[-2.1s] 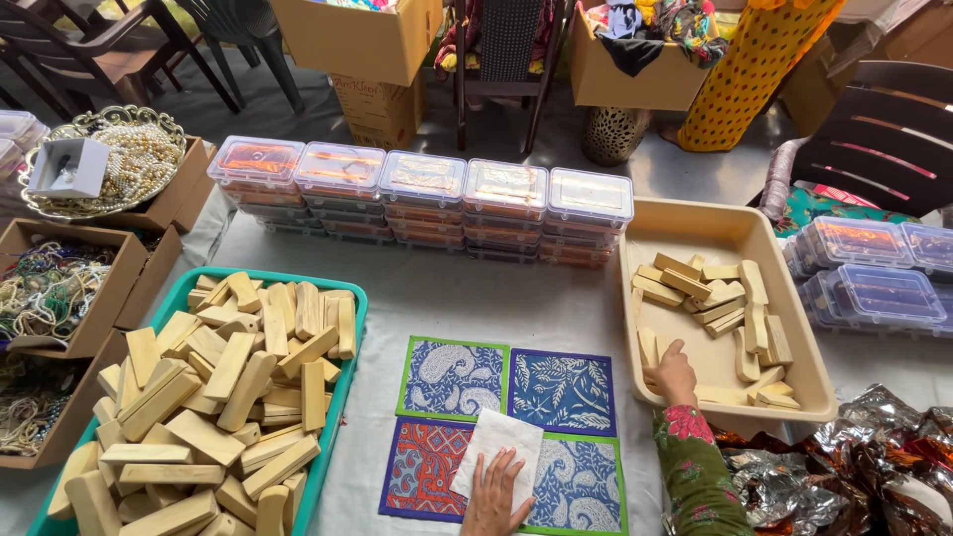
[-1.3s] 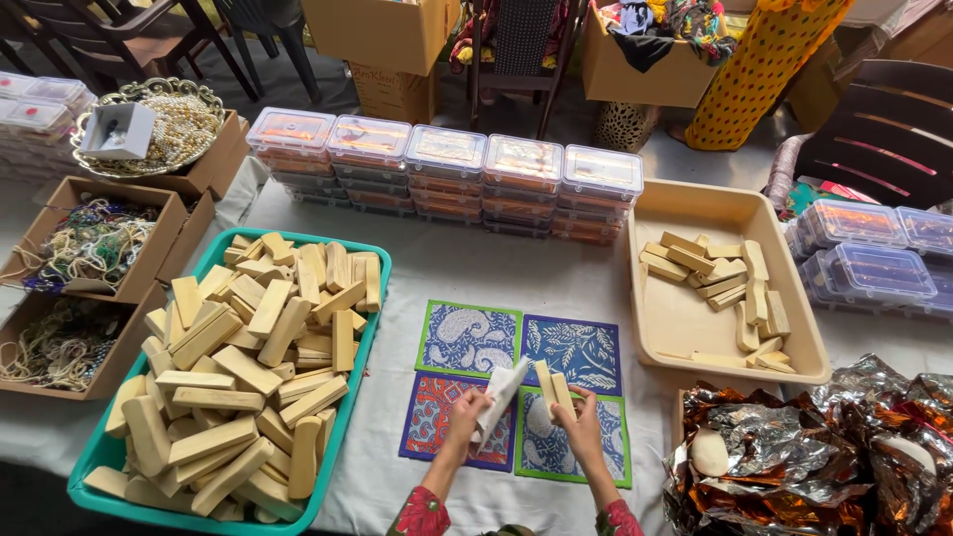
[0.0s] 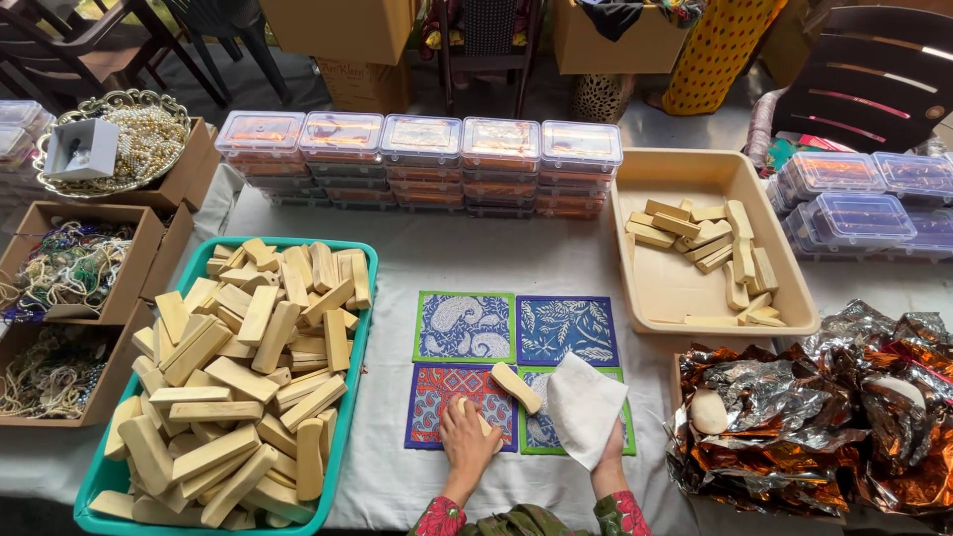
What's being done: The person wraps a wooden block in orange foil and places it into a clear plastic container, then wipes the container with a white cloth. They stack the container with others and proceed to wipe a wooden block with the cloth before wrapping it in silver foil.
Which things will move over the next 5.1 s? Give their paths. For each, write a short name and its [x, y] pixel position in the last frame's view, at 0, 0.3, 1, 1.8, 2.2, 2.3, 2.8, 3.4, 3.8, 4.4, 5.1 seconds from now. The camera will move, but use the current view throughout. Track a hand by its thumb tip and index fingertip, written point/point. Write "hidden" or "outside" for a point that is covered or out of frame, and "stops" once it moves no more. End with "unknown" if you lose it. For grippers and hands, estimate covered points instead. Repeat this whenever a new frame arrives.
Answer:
white cloth: [584, 408] [562, 408] [541, 364] [527, 420] [548, 396] [549, 388] [523, 429] [546, 389] [506, 402] [552, 414] [525, 419]
pale wooden block: [475, 415] [499, 422] [549, 393] [496, 378] [551, 414] [551, 415] [497, 386] [543, 410] [505, 412] [532, 414] [528, 394]
left hand: [496, 425]/[477, 401] [497, 399]/[491, 382] [546, 416]/[540, 399] [509, 393]/[473, 346] [538, 430]/[543, 406] [544, 438]/[540, 401] [519, 415]/[467, 359] [546, 448]/[530, 396] [536, 452]/[494, 390] [517, 411]/[517, 391] [531, 435]/[498, 375]
right hand: [612, 402]/[591, 386] [587, 397]/[561, 384] [565, 336]/[551, 323] [519, 375]/[503, 384] [573, 365]/[558, 361] [576, 366]/[550, 362] [519, 379]/[504, 384] [566, 368]/[542, 370] [510, 384]/[499, 375] [558, 375]/[544, 379] [542, 380]/[516, 377]

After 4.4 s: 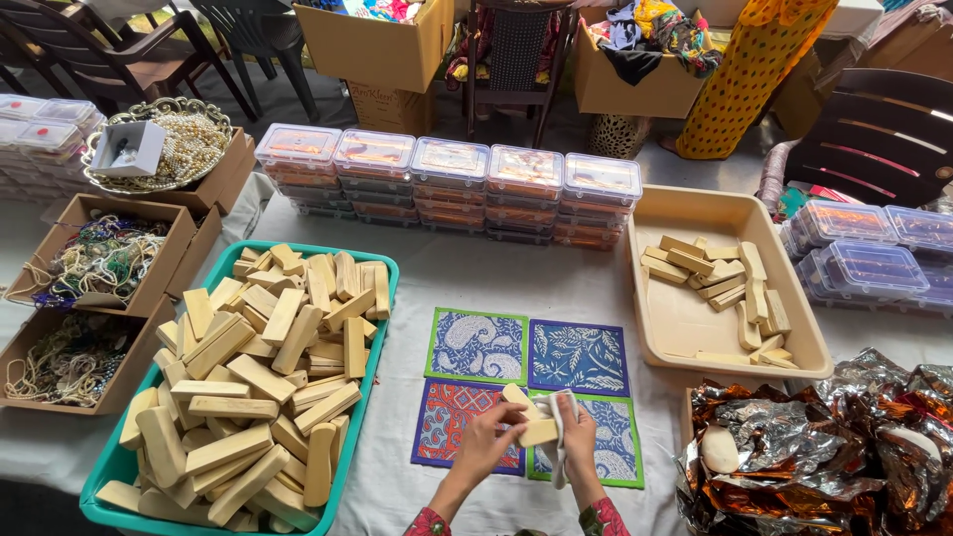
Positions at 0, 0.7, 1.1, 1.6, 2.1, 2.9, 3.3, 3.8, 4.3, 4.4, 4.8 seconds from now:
white cloth: [557, 435] [530, 439] [538, 443] [544, 411] [528, 422] [525, 451] [519, 421] [538, 411] [539, 413] [556, 408] [565, 403]
pale wooden block: [539, 432] [536, 411] [525, 414] [548, 429] [508, 404] [524, 406] [498, 391] [475, 393] stops
pale wooden block: [520, 400] [520, 400] [520, 400] [520, 400] [520, 400] [520, 400] [520, 401] [520, 402] [520, 403] [543, 419] [563, 436]
left hand: [524, 428]/[525, 408] [537, 453]/[508, 391] [514, 411]/[504, 382] [542, 466]/[547, 427] [522, 431]/[500, 376] [530, 441]/[508, 396] [507, 409]/[490, 387] [488, 399]/[466, 376] [507, 406]/[504, 385] [524, 415]/[524, 402] [560, 475]/[546, 425]
right hand: [564, 395]/[550, 400] [549, 399]/[523, 396] [548, 401]/[533, 405] [570, 399]/[544, 397] [530, 403]/[516, 408] [542, 405]/[520, 401] [522, 412]/[512, 413] [520, 423]/[522, 391] [546, 412]/[542, 402] [570, 402]/[562, 401] [585, 403]/[561, 397]

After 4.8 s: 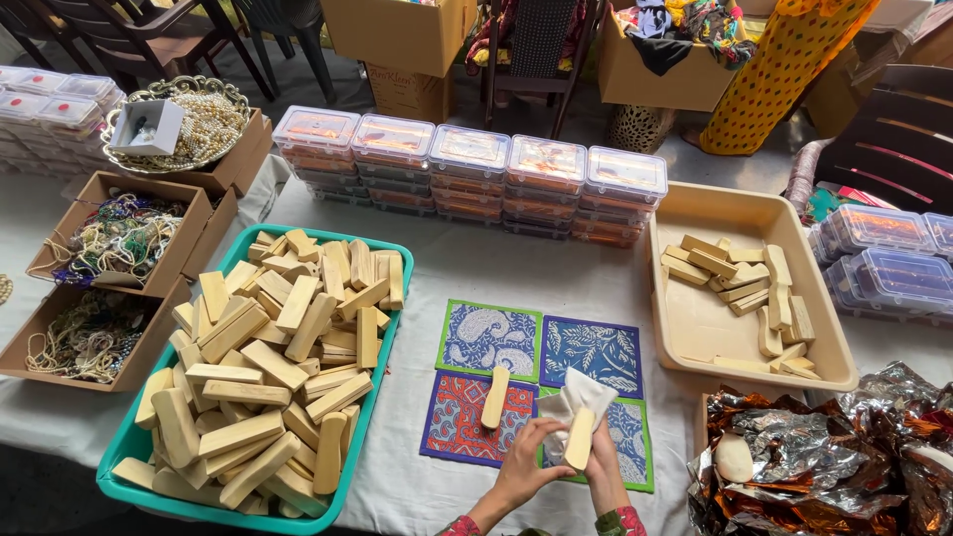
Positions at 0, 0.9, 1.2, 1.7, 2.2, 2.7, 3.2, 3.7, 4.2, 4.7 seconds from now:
white cloth: [581, 402] [564, 413] [553, 397] [536, 435] [571, 394] [534, 427] [568, 400] [528, 414] [559, 401] [547, 388]
pale wooden block: [579, 438] [555, 419] [558, 422] [518, 402] [571, 425] [520, 398] [567, 429] [525, 393] [553, 420] [552, 410]
left hand: [574, 476]/[562, 425] [534, 421]/[538, 410] [561, 463]/[536, 400] [532, 422]/[499, 373] [563, 461]/[550, 410] [535, 420]/[491, 368] [558, 458]/[547, 416] [543, 430]/[498, 376] [534, 432]/[538, 407] [554, 446]/[542, 412]
right hand: [601, 403]/[577, 395] [585, 400]/[572, 395] [582, 401]/[562, 393] [543, 410]/[533, 407] [597, 398]/[572, 390] [541, 407]/[531, 403] [593, 405]/[572, 398] [542, 406]/[530, 397] [579, 405]/[568, 395] [569, 405]/[548, 396]

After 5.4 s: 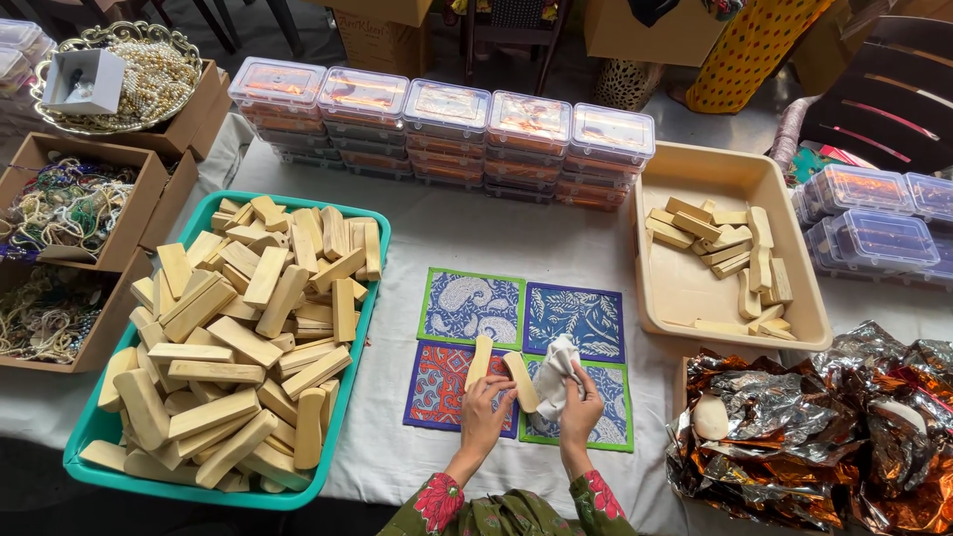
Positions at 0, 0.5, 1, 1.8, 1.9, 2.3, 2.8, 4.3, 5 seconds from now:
white cloth: [555, 375] [471, 366] [413, 368] stops
pale wooden block: [479, 362] [479, 362] [479, 362] [480, 364] [488, 360] [508, 368] [529, 376] [517, 387] [509, 388]
pale wooden block: [521, 381] [524, 382] [521, 381] [540, 367] [546, 364] [535, 366] [544, 378] [523, 392] [516, 396]
left hand: [516, 395]/[515, 385] [462, 358]/[466, 356] [449, 369]/[433, 353] [484, 379]/[468, 359] [489, 376]/[478, 358] [495, 381]/[501, 367] [516, 392]/[521, 372] [502, 403]/[516, 372] [490, 404]/[498, 371]
right hand: [568, 378]/[572, 361] [542, 374]/[533, 363] [519, 397]/[528, 373] [540, 385]/[550, 364] [542, 381]/[549, 364] [548, 381]/[537, 366] [555, 376]/[533, 367] [551, 390]/[560, 368] [539, 400]/[527, 372]

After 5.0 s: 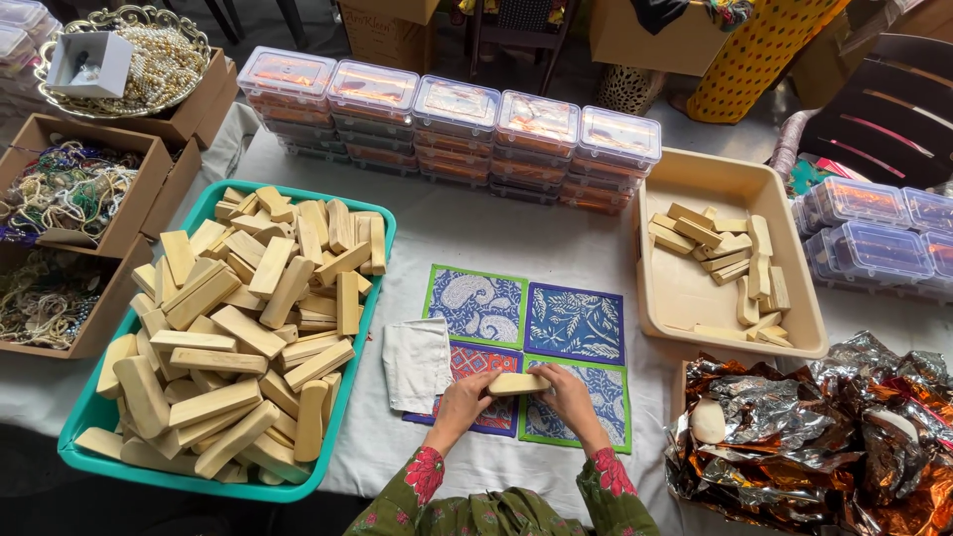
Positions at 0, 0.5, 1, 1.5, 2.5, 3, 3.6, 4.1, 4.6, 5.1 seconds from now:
left hand: [490, 399]/[500, 367] [501, 417]/[503, 392] [504, 416]/[508, 385] [509, 401]/[508, 367] [509, 390]/[516, 360] [504, 388]/[517, 361] [505, 383]/[521, 357] [503, 383]/[518, 355] [506, 406]/[485, 361] [502, 404]/[491, 372]
right hand: [540, 396]/[529, 369] [531, 416]/[533, 384] [539, 422]/[540, 386] [544, 406]/[546, 367] [543, 399]/[539, 366] [544, 395]/[545, 372] [549, 391]/[548, 367] [548, 388]/[546, 366] [568, 410]/[591, 375] [766, 408]/[786, 406]

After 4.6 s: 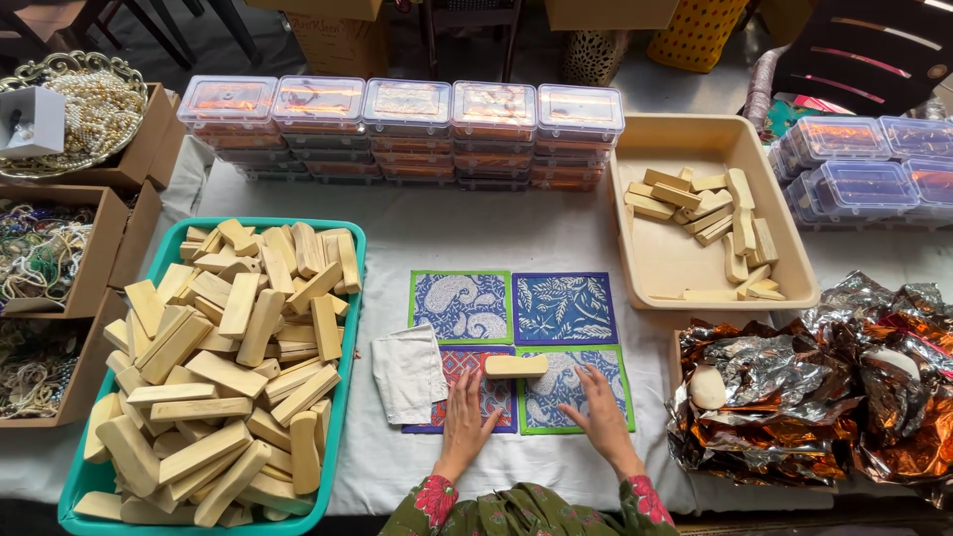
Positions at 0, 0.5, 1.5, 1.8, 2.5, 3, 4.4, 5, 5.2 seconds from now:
silver foil sheet: [767, 371] [765, 370] [756, 363] [773, 377] [812, 335] [720, 306] [558, 355] [531, 362] [535, 323]
left hand: [502, 409]/[473, 368] [497, 408]/[481, 378] [496, 407]/[480, 378] [495, 407]/[480, 378] [495, 406]/[480, 377] [472, 391]/[467, 376] [481, 374]/[460, 358] [463, 358]/[453, 333] [486, 364]/[451, 323]
right hand: [564, 403]/[581, 365] [762, 370]/[782, 365] [762, 380]/[770, 372] [813, 363]/[830, 347] [891, 353]/[893, 334] [789, 342]/[812, 340] [644, 365]/[656, 361] [597, 394]/[594, 371] [582, 391]/[585, 364]

